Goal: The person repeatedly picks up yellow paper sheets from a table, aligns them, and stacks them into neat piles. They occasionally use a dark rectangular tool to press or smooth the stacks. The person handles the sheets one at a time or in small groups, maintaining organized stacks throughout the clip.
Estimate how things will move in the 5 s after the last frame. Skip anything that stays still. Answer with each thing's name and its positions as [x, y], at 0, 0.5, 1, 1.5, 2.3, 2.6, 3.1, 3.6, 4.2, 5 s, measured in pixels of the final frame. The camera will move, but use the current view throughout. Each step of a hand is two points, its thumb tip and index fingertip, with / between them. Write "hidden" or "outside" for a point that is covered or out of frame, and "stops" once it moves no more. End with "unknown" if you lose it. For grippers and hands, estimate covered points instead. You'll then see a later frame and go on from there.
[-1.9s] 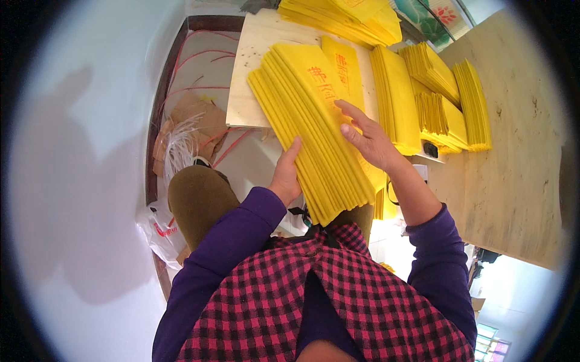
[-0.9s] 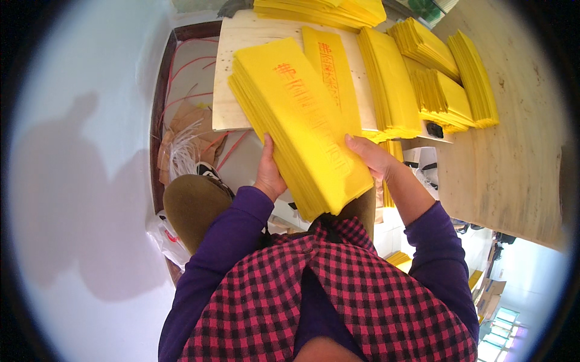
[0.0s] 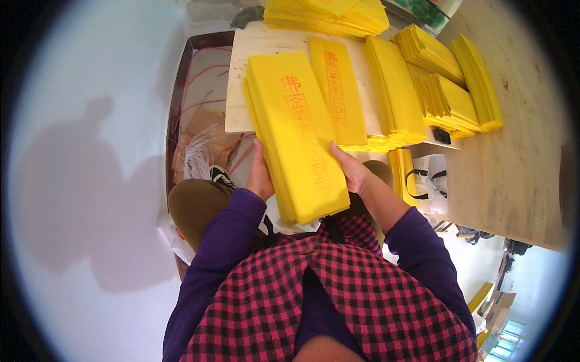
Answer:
thick stack of yellow sheets with red print: [295, 134] [289, 140] [286, 148] [284, 42] [266, 31] [265, 31] [267, 78] [266, 77] stops
left hand: [254, 138]/[282, 134] [261, 134]/[272, 132] [263, 143]/[268, 135] [245, 66]/[246, 33] [257, 51]/[240, 26] [253, 3]/outside [252, 55]/[251, 67] [245, 69]/[237, 67] [239, 69]/[233, 59] [230, 63]/[230, 56]
right hand: [329, 142]/[311, 149] [310, 152]/[294, 158] [301, 160]/[291, 150] [298, 89]/[310, 52] [274, 69]/[286, 29] [279, 27]/[285, 0] [275, 59]/[273, 68] [288, 60]/[284, 69] [283, 58]/[293, 56] [290, 62]/[295, 62]

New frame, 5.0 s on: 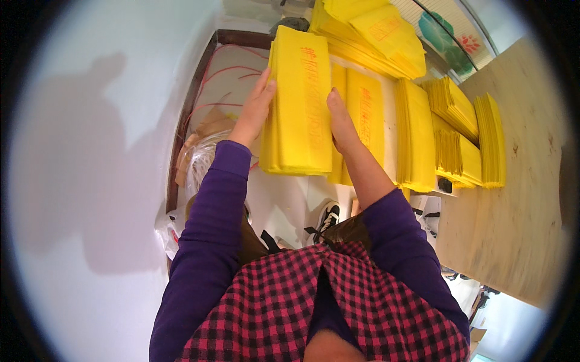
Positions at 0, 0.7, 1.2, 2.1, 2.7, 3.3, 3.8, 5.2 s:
folded yellow sheet with red print: [362, 119] [362, 119] [362, 119] [361, 127] [355, 129] [365, 140] [359, 139] [337, 95]
left hand: [273, 81]/[270, 70] [265, 78]/[277, 80] [233, 78]/[235, 76] [272, 185]/[274, 164] [325, 167]/[321, 166] [340, 182]/[339, 177] [326, 169]/[322, 163] [298, 173]/[299, 151]
right hand: [330, 94]/[330, 90] [335, 97]/[315, 98] [329, 182]/[342, 150] [339, 166]/[362, 148] [371, 179]/[371, 177] [364, 183]/[359, 183] [362, 181]/[355, 177] [356, 92]/[346, 79]

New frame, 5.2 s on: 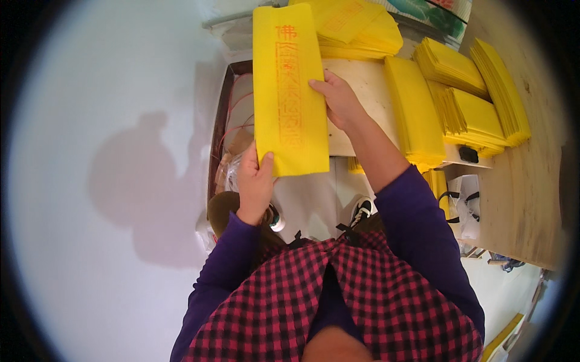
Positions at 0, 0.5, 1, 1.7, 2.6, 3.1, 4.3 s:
folded yellow sheet with red print: [289, 89] [282, 100] stops
left hand: [270, 155]/[271, 139] [265, 137]/[265, 129] [264, 144]/[256, 130] [256, 147]/[242, 128] outside outside [379, 160]/[386, 169]
right hand: [310, 81]/[302, 75] [297, 89]/[295, 86] [302, 100]/[310, 89] [355, 148]/[354, 136] [426, 161]/[429, 155] [404, 148]/[413, 134] [408, 146]/[417, 136]

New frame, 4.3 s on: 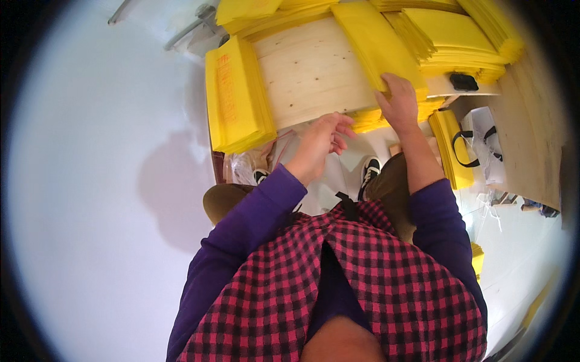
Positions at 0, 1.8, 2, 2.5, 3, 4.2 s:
left hand: [333, 115]/[349, 123] [374, 72]/[375, 73] [368, 68]/[370, 68] [368, 65]/[370, 65] [370, 61]/[374, 60] [366, 70]/[368, 72]
right hand: [377, 91]/[385, 76] [385, 84]/[391, 75] [403, 79]/[409, 72] [423, 80]/[422, 77] [418, 81]/[424, 75] [403, 72]/[407, 69]

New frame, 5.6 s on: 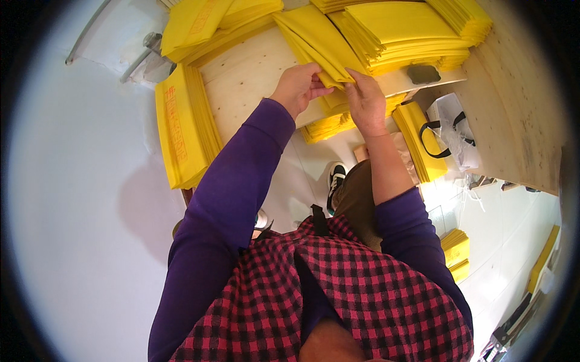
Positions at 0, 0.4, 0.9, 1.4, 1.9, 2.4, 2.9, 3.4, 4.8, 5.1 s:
thin bundle of plain yellow sheets: [317, 45] [323, 46] [323, 50] [323, 50] [321, 48] [317, 52] [313, 60] [313, 67] [279, 135] [280, 134]
left hand: [320, 66]/[328, 68] [320, 66]/[325, 71] [320, 81]/[321, 83] [324, 70]/[326, 74] [321, 69]/[324, 70] [306, 78]/[312, 80] [303, 67]/[309, 70] [297, 80]/[303, 79] [261, 150]/[253, 136] [262, 149]/[256, 134]
right hand: [347, 84]/[349, 70] [351, 81]/[357, 72] [352, 80]/[357, 72] [353, 79]/[358, 73] [353, 83]/[356, 70] [341, 97]/[337, 79] [320, 113]/[322, 95] [366, 86]/[364, 84] [304, 140]/[307, 123] [306, 140]/[308, 124]

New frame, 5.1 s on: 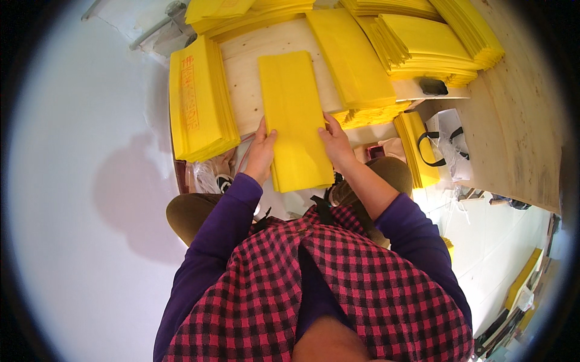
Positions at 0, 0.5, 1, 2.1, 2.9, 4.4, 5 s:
thin bundle of plain yellow sheets: [295, 119] [296, 118] [297, 120] [283, 89] stops
left hand: [276, 131]/[270, 116] [276, 130]/[270, 114] [280, 140]/[265, 124] [279, 150]/[267, 126] [293, 176]/[300, 169] [243, 184]/[244, 178] [249, 191]/[250, 188]
right hand: [319, 129]/[321, 114] [318, 130]/[320, 123] [319, 128]/[319, 123] [300, 68]/[306, 60] [244, 2]/[242, 3] [394, 198]/[395, 201] [382, 179]/[380, 181]

